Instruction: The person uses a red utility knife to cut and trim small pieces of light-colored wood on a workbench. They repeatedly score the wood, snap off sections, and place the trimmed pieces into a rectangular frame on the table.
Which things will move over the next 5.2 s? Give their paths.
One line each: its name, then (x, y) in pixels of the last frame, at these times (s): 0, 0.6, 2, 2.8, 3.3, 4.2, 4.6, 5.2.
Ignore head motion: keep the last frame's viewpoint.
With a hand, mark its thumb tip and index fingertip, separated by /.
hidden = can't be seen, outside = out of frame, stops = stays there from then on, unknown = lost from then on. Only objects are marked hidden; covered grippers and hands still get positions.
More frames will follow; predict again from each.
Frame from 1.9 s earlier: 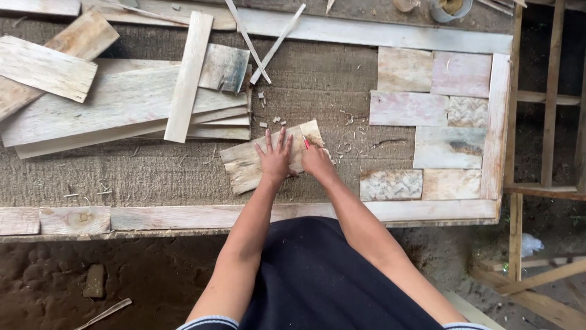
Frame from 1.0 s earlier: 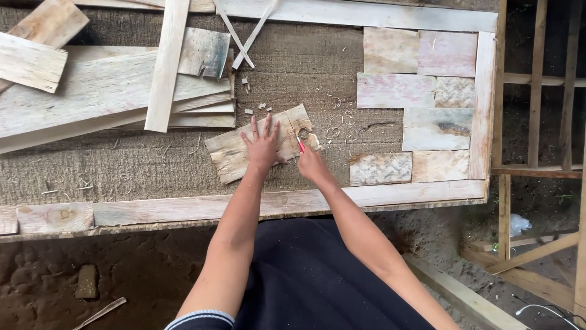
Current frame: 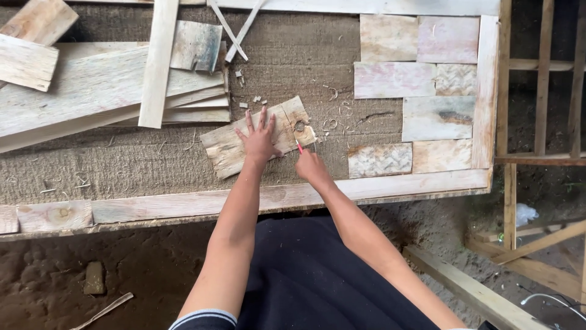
red utility knife: (300, 148) (306, 163) (326, 122) (297, 134) (300, 128) (306, 125) (301, 117) (314, 123)
yellowish rectangular wood sheet: (254, 138) (251, 141) (260, 148) (247, 121) (247, 130) (251, 124) (249, 128) (246, 124)
left hand: (280, 157)/(274, 116) (284, 156)/(274, 114) (271, 135)/(261, 128) (270, 126)/(275, 122) (271, 133)/(277, 124) (272, 134)/(279, 126) (268, 133)/(274, 125) (281, 131)/(285, 131)
right hand: (299, 161)/(302, 163) (304, 170)/(306, 175) (301, 121)/(306, 123) (283, 131)/(301, 148) (285, 124)/(301, 143) (291, 119)/(304, 142) (285, 112)/(302, 132) (302, 115)/(308, 137)

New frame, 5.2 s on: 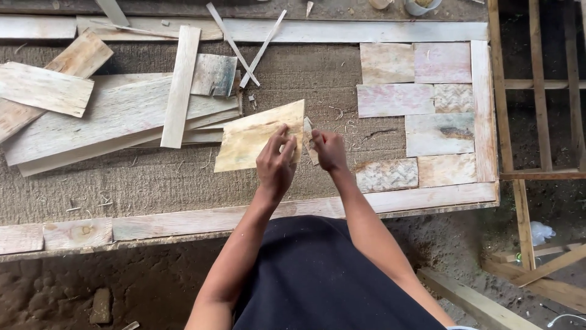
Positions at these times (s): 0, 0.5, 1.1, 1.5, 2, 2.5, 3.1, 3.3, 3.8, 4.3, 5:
red utility knife: (321, 138) (317, 133) (329, 126) (336, 135) (320, 137) (307, 144) (308, 144) (323, 142) (314, 147) (324, 141) hidden
yellowish rectangular wood sheet: (260, 138) (266, 143) (274, 145) (281, 173) (246, 149) (260, 147) (255, 159) (258, 154) (256, 149) (261, 151) (273, 156)
left hand: (292, 143)/(296, 143) (289, 148)/(293, 148) (286, 157)/(299, 152) (286, 142)/(271, 136) (290, 154)/(285, 124) (283, 145)/(289, 129) (285, 148)/(290, 138) (286, 148)/(293, 137) (291, 143)/(296, 138) (294, 149)/(301, 141) (290, 152)/(300, 142)
right hand: (310, 130)/(316, 151) (305, 128)/(319, 149) (316, 118)/(327, 142) (317, 126)/(312, 132) (300, 139)/(298, 136) (294, 140)/(307, 159) (295, 139)/(307, 159) (310, 137)/(321, 159) (301, 140)/(312, 162) (316, 135)/(322, 157) (316, 130)/(323, 154)

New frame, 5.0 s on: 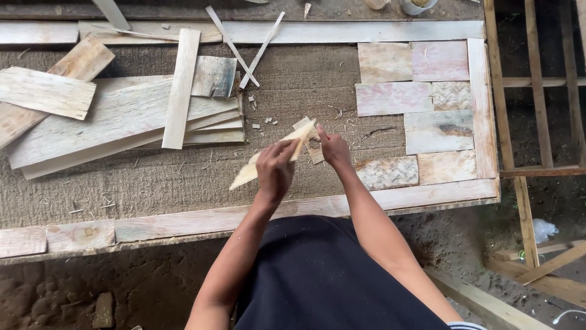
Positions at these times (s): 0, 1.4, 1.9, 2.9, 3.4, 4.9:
red utility knife: hidden (353, 167) (364, 132) (305, 149) (327, 144) (427, 156)
yellowish rectangular wood sheet: (273, 154) (312, 165) (360, 119) (293, 122) (329, 118) (372, 155)
small squarish wood offcut: (302, 125) (302, 125) (302, 125) (280, 137) (262, 150) (262, 150)
left hand: (290, 150)/(300, 140) (281, 140)/(275, 139) (296, 172)/(306, 165) (278, 185)/(277, 175) (278, 181)/(277, 176) (322, 157)/(326, 146)
right hand: (316, 129)/(323, 153) (337, 168)/(334, 160) (355, 141)/(356, 132) (306, 160)/(298, 154) (325, 157)/(323, 151) (412, 154)/(413, 149)

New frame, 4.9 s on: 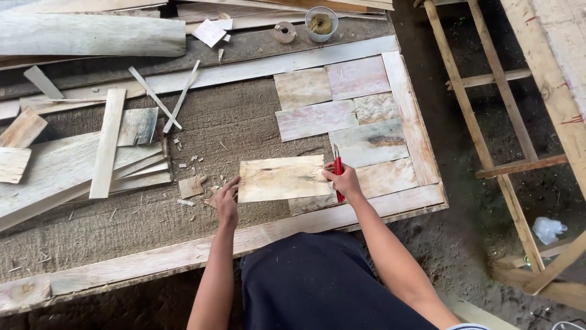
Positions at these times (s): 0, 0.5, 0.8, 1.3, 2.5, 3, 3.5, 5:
red utility knife: (339, 172) (343, 156) (346, 162) (340, 163) hidden (272, 172) hidden (279, 158)
yellowish rectangular wood sheet: (284, 179) (284, 164) (280, 157) (274, 158) (226, 184) (215, 181) (211, 176) (196, 173)
left hand: (235, 187)/(238, 176) (240, 170)/(244, 169) (234, 167)/(238, 168) (229, 174)/(234, 175) (250, 171)/(255, 165) (237, 169)/(242, 165) (234, 168)/(239, 164) (243, 179)/(243, 183)
right hand: (323, 173)/(326, 167) (329, 155)/(330, 154) (330, 163)/(330, 163) (325, 161)/(326, 162) (272, 166)/(286, 187) (259, 169)/(277, 184) (262, 166)/(277, 188) (257, 162)/(259, 162)

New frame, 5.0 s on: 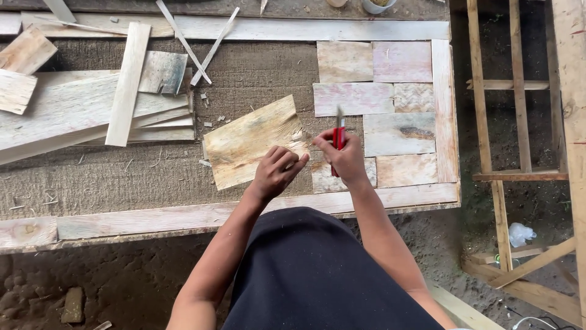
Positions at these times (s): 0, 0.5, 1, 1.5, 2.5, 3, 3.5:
red utility knife: (339, 140) (323, 157) (328, 167) (353, 172) (373, 144) (374, 142) (378, 143)
yellowish rectangular wood sheet: (255, 143) (247, 144) (252, 150) (292, 146) (327, 139) stops
left hand: (306, 158)/(303, 162) (299, 160)/(293, 166) (305, 171)/(300, 176) (267, 151)/(245, 136) (308, 156)/(287, 135) stops
right hand: (315, 140)/(315, 141) (302, 150)/(302, 153) (306, 160)/(308, 157) (336, 164)/(340, 162) (365, 150)/(364, 141) (368, 146)/(366, 140) (373, 151)/(371, 146)

